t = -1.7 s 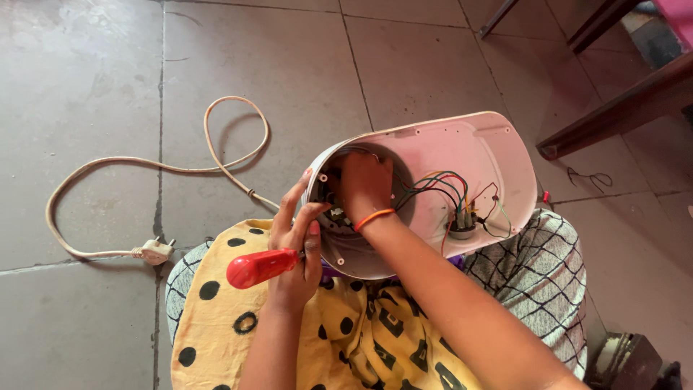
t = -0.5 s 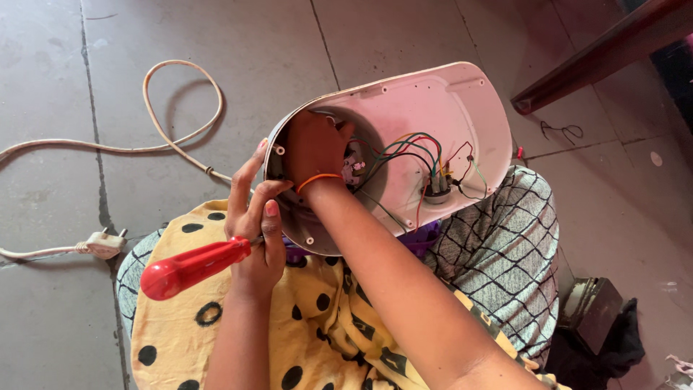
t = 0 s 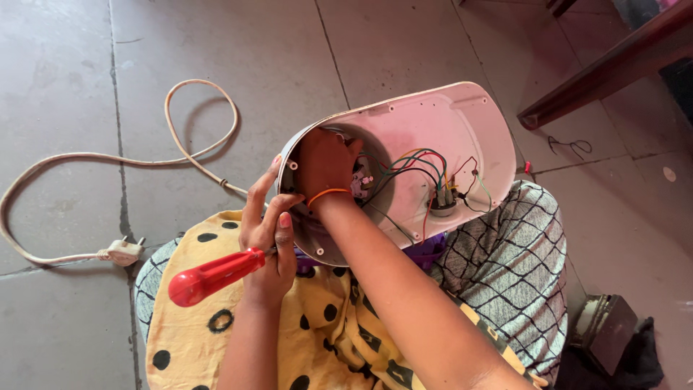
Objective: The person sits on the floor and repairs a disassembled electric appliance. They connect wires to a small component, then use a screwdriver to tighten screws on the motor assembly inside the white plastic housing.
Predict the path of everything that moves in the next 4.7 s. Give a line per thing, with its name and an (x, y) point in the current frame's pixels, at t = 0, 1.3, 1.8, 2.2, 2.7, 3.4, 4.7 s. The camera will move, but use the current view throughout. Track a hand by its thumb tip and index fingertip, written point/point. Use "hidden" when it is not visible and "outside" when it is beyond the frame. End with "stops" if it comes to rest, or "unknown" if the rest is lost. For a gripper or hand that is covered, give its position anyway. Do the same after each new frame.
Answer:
red-handled screwdriver: (238, 266) (238, 268) (231, 272) (231, 276) (234, 290) (444, 144) (427, 149)
small metal screw: hidden (389, 134) (474, 180) (512, 156) hidden hidden hidden
left hand: (281, 212)/(298, 197) (282, 211)/(298, 194) (281, 210)/(294, 192) (281, 212)/(293, 191) (287, 206)/(296, 191) (296, 223)/(300, 178) (289, 223)/(273, 162)
right hand: (310, 153)/(311, 156) (396, 144)/(399, 135) (484, 177)/(482, 171) (497, 154)/(498, 144) (266, 300)/(228, 249) (436, 161)/(509, 80) (418, 156)/(455, 125)

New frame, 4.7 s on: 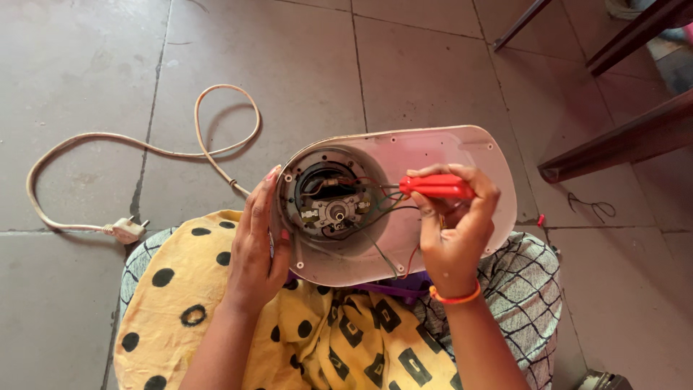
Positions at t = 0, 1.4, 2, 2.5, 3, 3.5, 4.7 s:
white plastic appliance housing with motor: (392, 206) (391, 211) (385, 211) (383, 210) (373, 212) (366, 211) (373, 203)
red-handled screwdriver: (422, 186) (389, 171) (361, 183) (387, 172) (394, 172) (373, 181) (380, 179)
left hand: (278, 236)/(271, 174) (272, 239)/(262, 183) (269, 239)/(260, 182) (265, 238)/(258, 183) (259, 242)/(250, 185) (254, 242)/(246, 186) (253, 219)/(251, 180)
right hand: (414, 192)/(453, 167) (390, 181)/(408, 151) (367, 187)/(383, 163) (388, 181)/(402, 155) (397, 182)/(411, 155) (374, 190)/(388, 167) (378, 187)/(396, 165)

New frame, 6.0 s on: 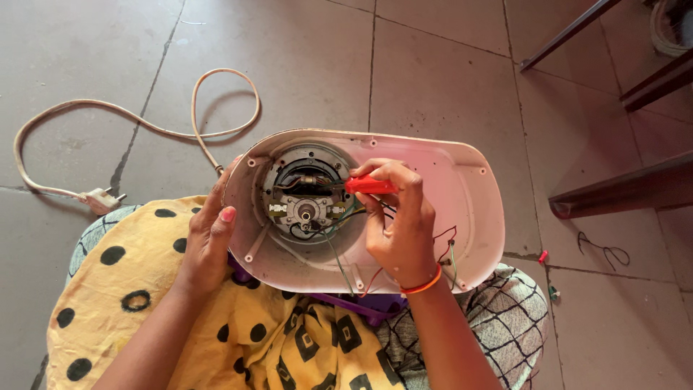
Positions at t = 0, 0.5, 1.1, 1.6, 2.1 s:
red-handled screwdriver: (362, 185) (361, 187) (381, 194) (385, 190) (386, 189)
right hand: (361, 192)/(379, 173) (359, 194)/(380, 174) (378, 202)/(406, 188) (379, 197)/(411, 180) (381, 194)/(412, 176)

